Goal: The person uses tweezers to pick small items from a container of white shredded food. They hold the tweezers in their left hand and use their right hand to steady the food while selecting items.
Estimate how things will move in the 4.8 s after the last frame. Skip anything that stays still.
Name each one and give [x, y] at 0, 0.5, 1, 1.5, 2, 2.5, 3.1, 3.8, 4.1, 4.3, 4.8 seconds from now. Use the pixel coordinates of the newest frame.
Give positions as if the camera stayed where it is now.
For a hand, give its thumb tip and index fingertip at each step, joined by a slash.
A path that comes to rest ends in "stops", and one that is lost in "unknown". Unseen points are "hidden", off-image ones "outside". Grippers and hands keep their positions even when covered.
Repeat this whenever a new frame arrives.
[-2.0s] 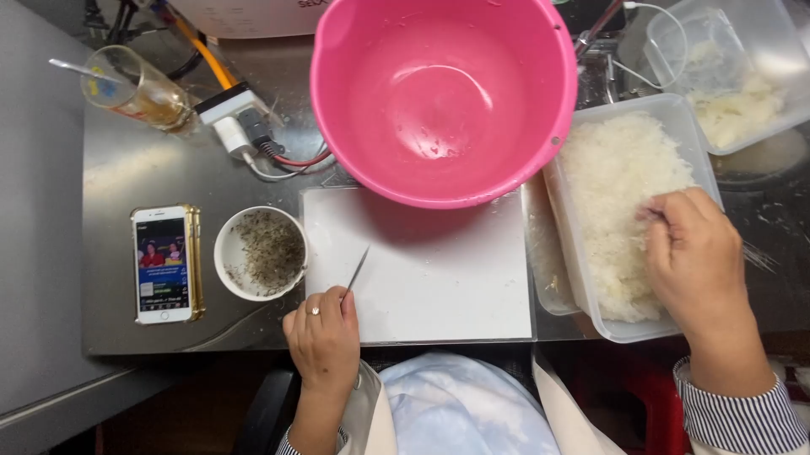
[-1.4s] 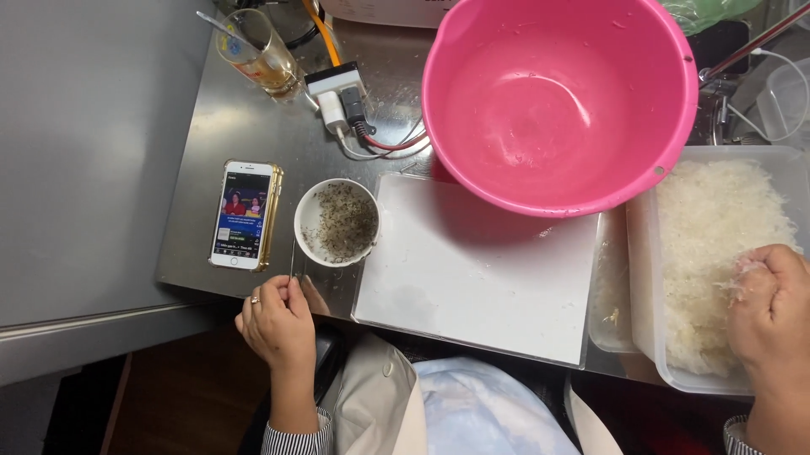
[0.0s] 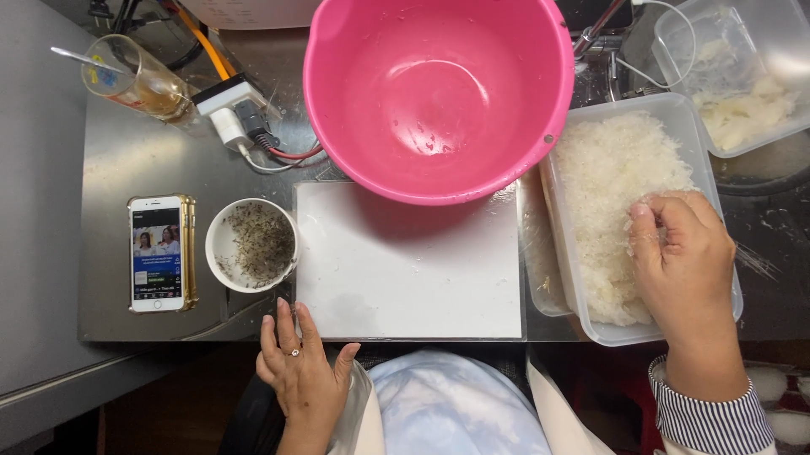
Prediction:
left hand: [357, 345]/[298, 306] [381, 313]/[307, 276] [411, 304]/[342, 249] [436, 279]/[384, 221] [459, 271]/[433, 213] [507, 287]/[503, 194] [503, 371]/[510, 277] [488, 340]/[470, 238] [498, 297]/[470, 202] [487, 331]/[503, 250] [511, 285]/[497, 196]
right hand: [643, 209]/[640, 211] [639, 214]/[630, 211] stops

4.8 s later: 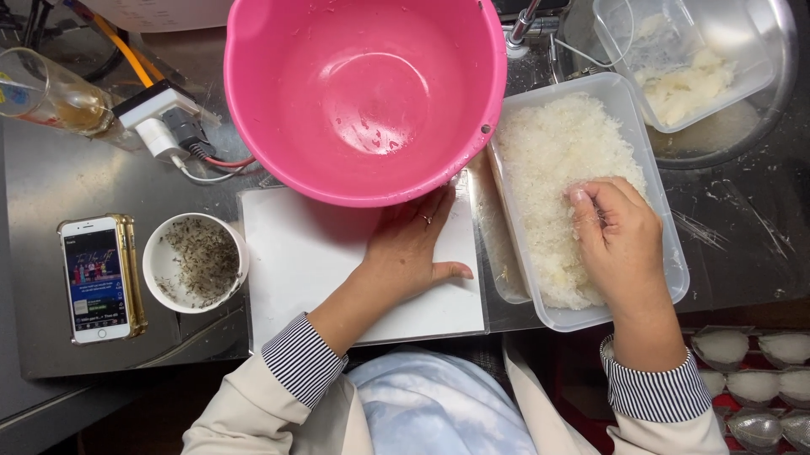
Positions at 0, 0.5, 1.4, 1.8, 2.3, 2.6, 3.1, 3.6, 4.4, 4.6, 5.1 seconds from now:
left hand: [470, 276]/[449, 187] [441, 316]/[459, 234] [419, 353]/[382, 254] [427, 365]/[372, 268] [347, 367]/[275, 307] [433, 370]/[376, 284] [452, 326]/[431, 232] [460, 348]/[460, 263] [458, 320]/[476, 289] [440, 325]/[458, 304] [435, 316]/[443, 302]

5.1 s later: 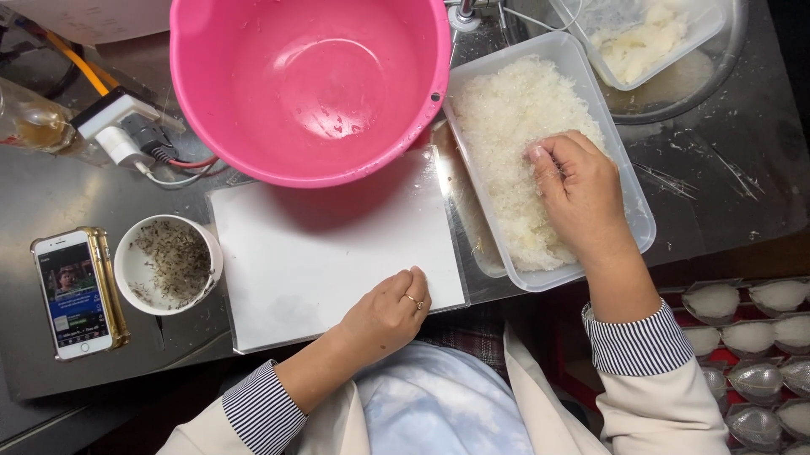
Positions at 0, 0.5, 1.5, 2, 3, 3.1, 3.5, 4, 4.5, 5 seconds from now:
left hand: [415, 298]/[423, 284] [459, 228]/[473, 221] [438, 239]/[444, 217] [404, 283]/[399, 272] [492, 143]/[492, 147] [501, 149]/[489, 152] [505, 149]/[507, 136] [500, 138]/[505, 164] [346, 335]/[340, 346] [168, 311]/[143, 317]
right hand: [538, 146]/[530, 159] [539, 146]/[533, 157] [541, 151]/[533, 157] [541, 152]/[532, 157] [547, 148]/[537, 146] [547, 148]/[539, 146] [547, 153]/[537, 147] [560, 156]/[549, 146] [571, 153]/[551, 146] [568, 148]/[560, 140]

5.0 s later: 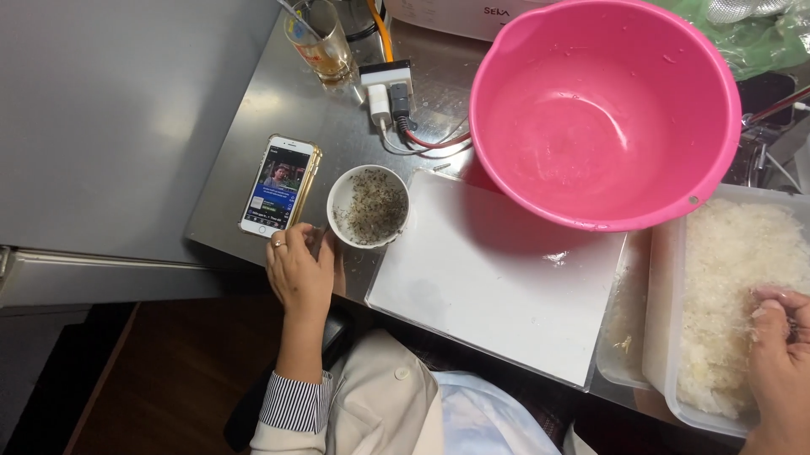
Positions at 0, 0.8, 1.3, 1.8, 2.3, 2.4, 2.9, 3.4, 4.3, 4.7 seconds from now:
metal tweezers: [318, 244] [333, 275] [515, 317] [665, 333] [717, 371] [730, 361] [721, 308] [733, 313] [721, 316] [712, 273]
left hand: [328, 236]/[309, 230] [319, 306]/[312, 288] [477, 316]/[483, 309] [624, 347]/[631, 339] [644, 360]/[659, 367] [643, 349]/[664, 357] [640, 315]/[668, 313] [676, 320]/[664, 325] [658, 293]/[672, 317] [680, 276]/[674, 274]
right hand: [771, 308]/[765, 295] [788, 308]/[782, 294] [716, 306]/[712, 278] outside/[775, 267] outside/[790, 273] outside/[790, 279] outside/[800, 284] outside outside outside

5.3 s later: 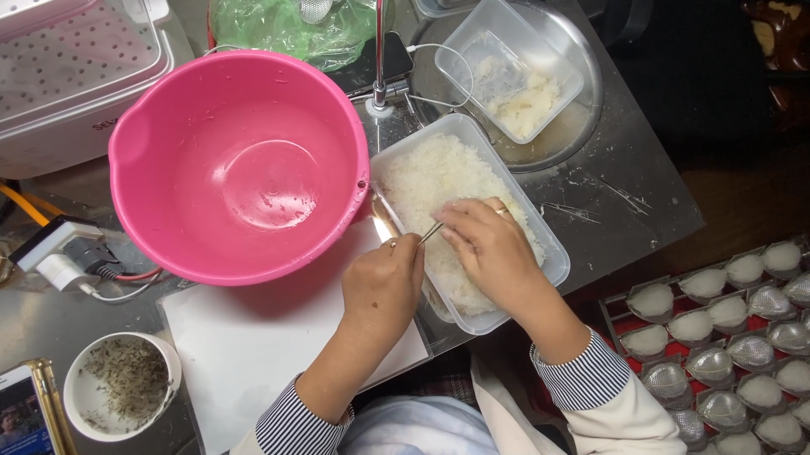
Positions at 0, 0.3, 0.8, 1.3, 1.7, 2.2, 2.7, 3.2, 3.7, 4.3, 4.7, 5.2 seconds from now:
metal tweezers: [424, 238] [409, 248] [429, 252] [448, 240] [446, 272] [427, 249] [417, 256] [433, 259] [421, 256] [444, 259] [488, 262] [460, 233]
left hand: [414, 250]/[414, 244] [390, 272]/[391, 263] [410, 278]/[409, 274] [429, 271]/[426, 260] [427, 296]/[429, 290] [411, 266]/[414, 260] [403, 280]/[399, 277] [418, 272]/[417, 271] [404, 271]/[408, 264] [419, 289]/[417, 280] [465, 280]/[465, 271] [436, 262]/[440, 253]
right hand: [438, 231]/[436, 222] [449, 221]/[453, 212] [453, 219]/[470, 172] [464, 210]/[449, 190] [477, 192]/[472, 172] [455, 221]/[454, 201] [448, 233]/[453, 201] [434, 233]/[486, 175] [437, 238]/[442, 236] [554, 180]/[460, 176] [570, 197]/[453, 186] [565, 212]/[449, 200]

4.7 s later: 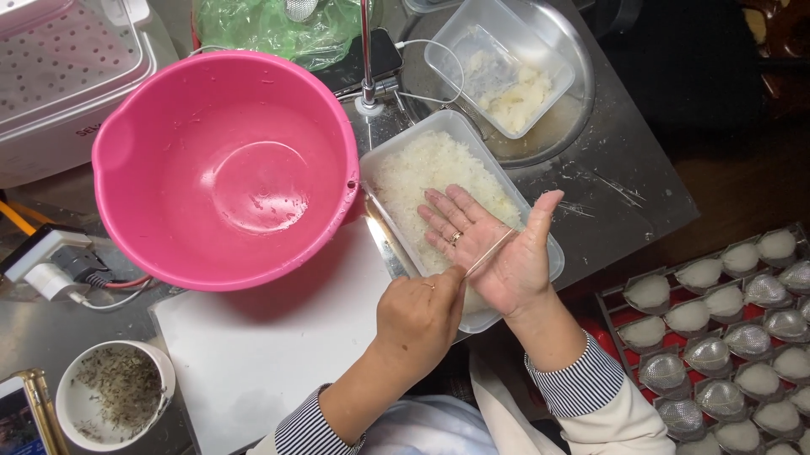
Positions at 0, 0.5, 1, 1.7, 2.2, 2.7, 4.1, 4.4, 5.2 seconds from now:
metal tweezers: [482, 260] [453, 231] [423, 224] [439, 244] [409, 232] [388, 239] stops
left hand: [460, 279]/[459, 270] [430, 261]/[434, 252] [403, 251]/[409, 240] [423, 262]/[427, 253] [399, 244]/[401, 235] [369, 263]/[371, 252] [365, 270]/[365, 265] stops
right hand: [563, 193]/[445, 184] [558, 208]/[442, 198] [487, 267]/[440, 208] [433, 307]/[434, 228] [435, 249]/[436, 217] [436, 240]/[429, 211] [429, 244]/[446, 186] [409, 280]/[432, 216] [389, 262]/[419, 191]

